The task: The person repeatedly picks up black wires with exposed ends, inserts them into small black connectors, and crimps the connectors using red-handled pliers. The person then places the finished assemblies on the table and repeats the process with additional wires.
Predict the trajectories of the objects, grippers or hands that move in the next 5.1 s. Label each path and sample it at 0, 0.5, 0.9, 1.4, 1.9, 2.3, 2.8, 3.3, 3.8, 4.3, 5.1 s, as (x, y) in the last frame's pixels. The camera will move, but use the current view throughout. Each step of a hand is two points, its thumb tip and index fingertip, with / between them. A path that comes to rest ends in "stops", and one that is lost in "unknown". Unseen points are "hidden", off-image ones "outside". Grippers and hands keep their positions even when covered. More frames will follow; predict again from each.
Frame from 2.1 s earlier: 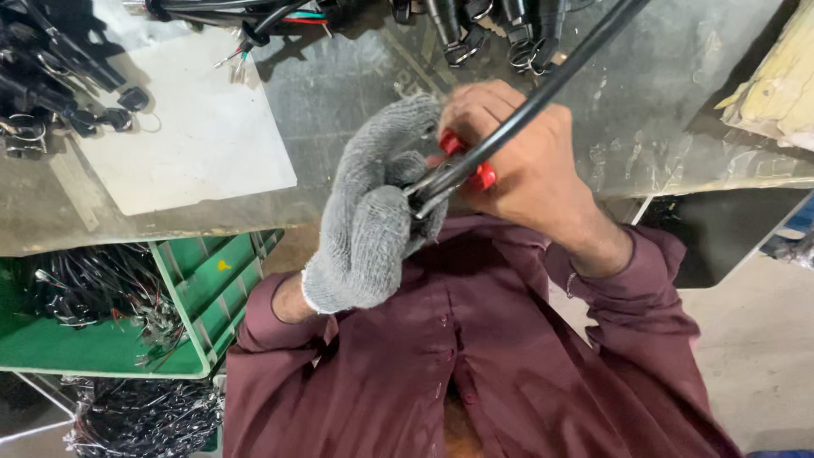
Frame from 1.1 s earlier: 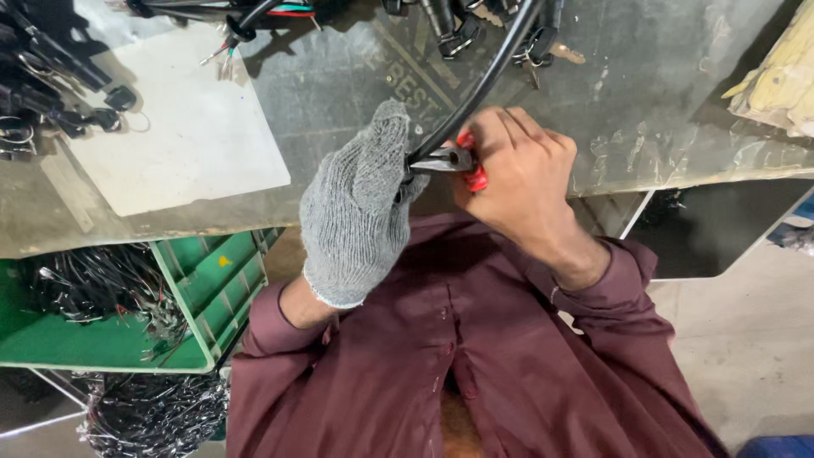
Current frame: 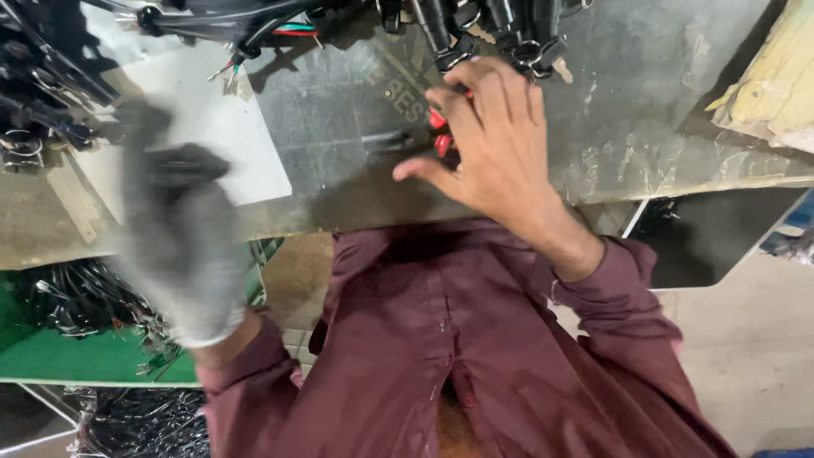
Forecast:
black ignition switch with cable: hidden hidden (448, 170) (375, 235) (441, 218) (496, 213) (420, 148) (430, 163) (433, 145) (436, 160) (352, 160)
left hand: (238, 176)/(133, 122) (390, 133)/(328, 60) (464, 220)/(458, 176) (344, 190)/(334, 167) (426, 241)/(437, 226) (465, 244)/(478, 220) (401, 152)/(400, 132) (429, 174)/(405, 143) (398, 182)/(376, 122) (429, 185)/(434, 127) (331, 156)/(349, 118)
right hand: (400, 158)/(445, 92) outside/(455, 8) (475, 74)/(454, 40) (359, 274)/(369, 250) (452, 261)/(431, 216) (783, 184)/(735, 169) (446, 157)/(447, 117) (447, 170)/(435, 132) (439, 163)/(439, 123) (447, 183)/(428, 162) (423, 188)/(448, 98)

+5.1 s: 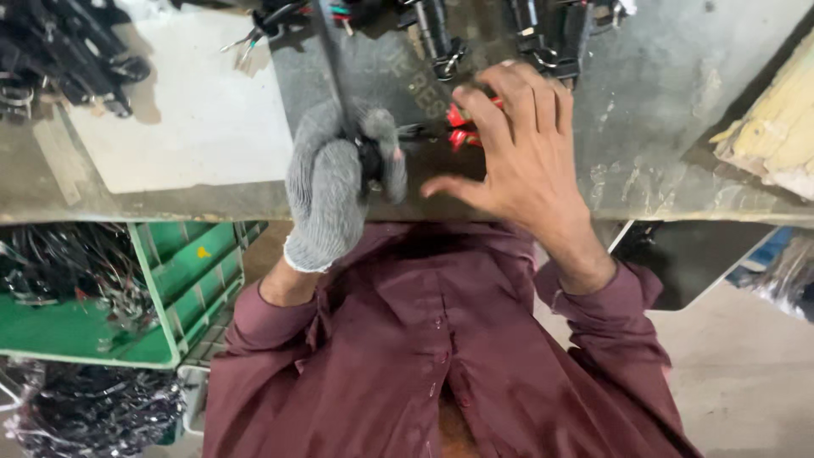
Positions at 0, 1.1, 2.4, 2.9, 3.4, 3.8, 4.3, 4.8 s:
red and yellow handled pliers: (460, 127) (478, 164) (465, 176) (460, 148) (497, 110) stops
black ignition switch with cable: (364, 150) (408, 193) (418, 192) (396, 149) hidden hidden hidden hidden
black ignition switch with cable: (434, 25) (434, 25) (434, 25) (434, 25) (427, 3) (401, 158) (427, 219) (417, 194)
left hand: (343, 143)/(366, 107) (411, 216)/(416, 135) (417, 227)/(425, 142) (392, 173)/(382, 120) (292, 117)/(241, 67) (445, 208)/(440, 152) (423, 167)/(447, 154) (329, 171)/(360, 138)
right hand: (426, 187)/(465, 101) (422, 157)/(472, 148) (446, 185)/(461, 158) (446, 149)/(463, 118) (393, 8)/outside (428, 194)/(444, 151) (398, 275)/(368, 262) (408, 201)/(421, 190)

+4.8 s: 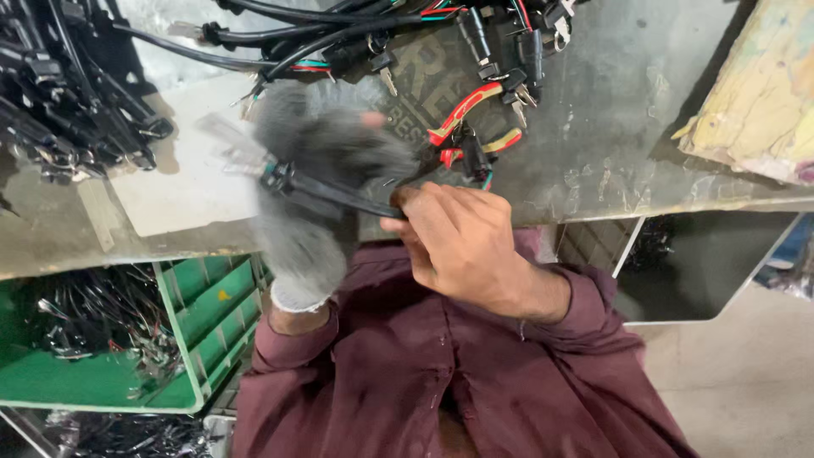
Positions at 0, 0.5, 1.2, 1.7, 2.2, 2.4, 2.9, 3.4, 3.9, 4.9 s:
red and yellow handled pliers: (455, 135) (455, 135) (455, 135) (455, 135) (455, 135) (455, 135) (455, 135) (455, 135) (455, 135) (518, 138)
black ignition switch with cable: (397, 206) (476, 236) (415, 170) (447, 173) (427, 169) (432, 167) (436, 169) (448, 170) (418, 232) (409, 191)
left hand: (322, 197)/(349, 167) (473, 252)/(472, 227) (400, 169)/(426, 150) (417, 189)/(407, 169) (414, 193)/(408, 180) (418, 182)/(412, 168) (427, 180)/(402, 146) (432, 191)/(418, 161) (427, 260)/(436, 237) (397, 221)/(416, 192)
right hand: (401, 221)/(410, 209) (505, 231)/(484, 201) (447, 164)/(446, 123) (433, 171)/(470, 135) (438, 180)/(431, 146) (439, 181)/(437, 144) (434, 188)/(446, 150) (444, 184)/(438, 159) (437, 248)/(452, 236) (463, 185)/(475, 149)

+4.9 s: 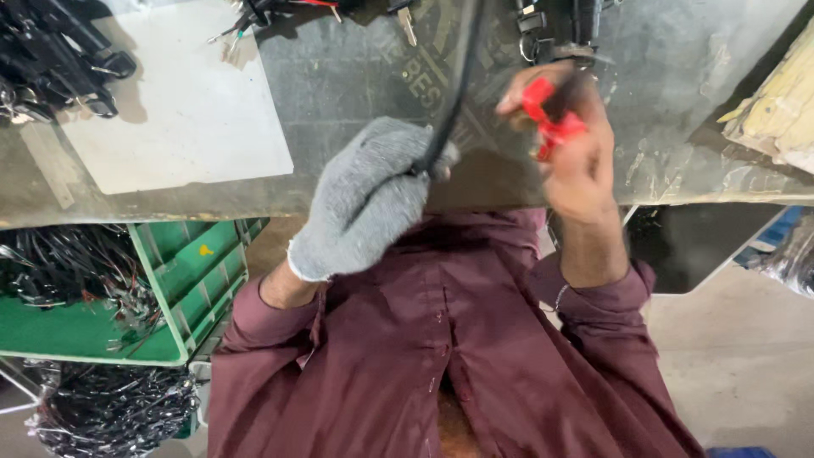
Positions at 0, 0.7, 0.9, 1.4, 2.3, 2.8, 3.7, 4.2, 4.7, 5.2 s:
red and yellow handled pliers: (555, 112) (466, 148) (454, 157) (453, 168) (449, 130) (489, 97) stops
black ignition switch with cable: (424, 165) (404, 178) (396, 176) (400, 157) (345, 155) hidden hidden hidden hidden hidden
black ignition switch with cable: hidden hidden hidden hidden hidden hidden (594, 31) (459, 174) (439, 167) (544, 256)
left hand: (405, 196)/(428, 164) (417, 214)/(406, 117) (419, 190)/(385, 112) (382, 181)/(383, 129) (357, 165)/(334, 133) (331, 178)/(288, 133) (453, 267)/(445, 203) (427, 165)/(447, 147) (368, 152)/(389, 112) (516, 272)/(527, 248)
right hand: (478, 157)/(495, 117) (445, 155)/(459, 125) (439, 164)/(453, 134) (426, 182)/(452, 149) (427, 136)/(456, 106) outside outside (552, 141)/(532, 85) (395, 181)/(414, 166) outside/(768, 237)

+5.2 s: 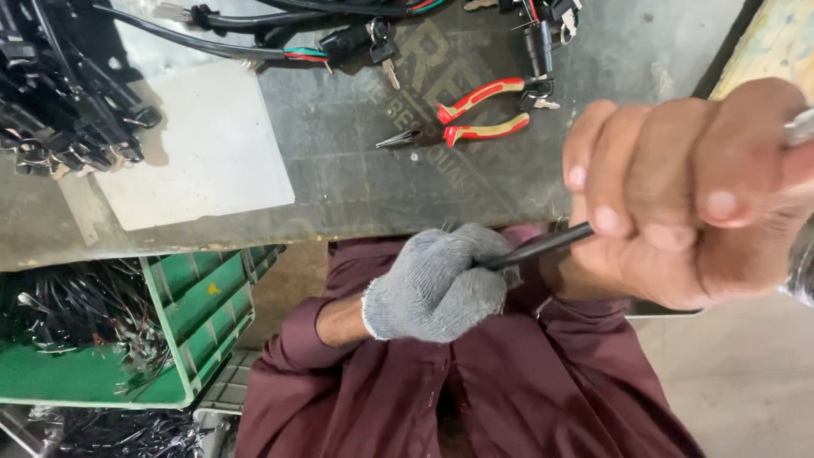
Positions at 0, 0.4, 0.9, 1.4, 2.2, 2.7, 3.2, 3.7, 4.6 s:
red and yellow handled pliers: (454, 123) (454, 123) (454, 123) (454, 123) (454, 123) (454, 123) (454, 123) (486, 161) (427, 174)
black ignition switch with cable: (515, 254) (399, 158) (435, 171) (435, 179) (437, 166) (444, 226) (368, 149) (414, 202) (386, 202)
left hand: (504, 283)/(512, 259) (394, 178)/(411, 158) (399, 203)/(388, 162) (427, 187)/(405, 144) (427, 189)/(412, 135) (435, 244)/(441, 221) (361, 151)/(371, 113) (404, 220)/(432, 182) (412, 208)/(369, 141)
right hand: (791, 163)/(701, 219) (500, 159)/(511, 104) (434, 184)/(432, 137) (424, 197)/(433, 152) (431, 180)/(421, 173) (455, 240)/(415, 196) (415, 204)/(437, 111) (444, 168)/(443, 138) (426, 182)/(433, 160)

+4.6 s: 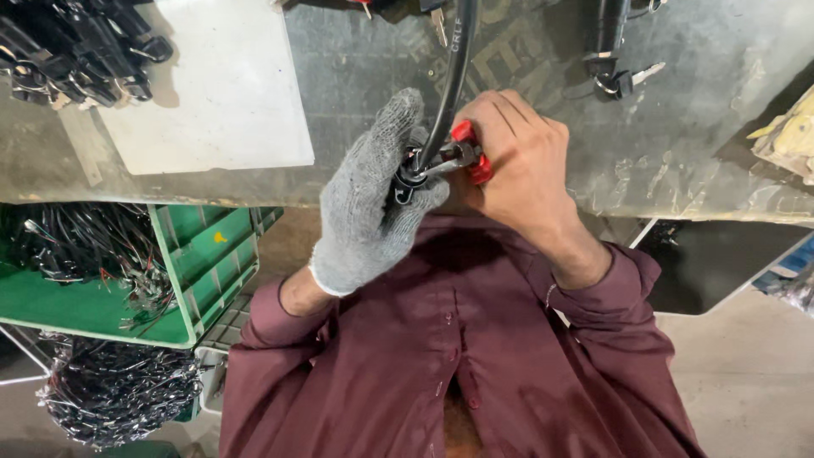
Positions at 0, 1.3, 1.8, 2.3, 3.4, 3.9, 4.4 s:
red and yellow handled pliers: (466, 153) (501, 84) stops
black ignition switch with cable: (412, 176) (155, 101) hidden hidden hidden hidden hidden
black ignition switch with cable: hidden hidden hidden (570, 98) (420, 140) (584, 259) (415, 111)
left hand: (438, 184)/(402, 105) (189, 93)/(151, 32) unknown
right hand: (455, 155)/(467, 132) (443, 123)/(485, 36) outside outside/(630, 23) (439, 152)/(430, 125) outside/(806, 301) (427, 146)/(425, 113)

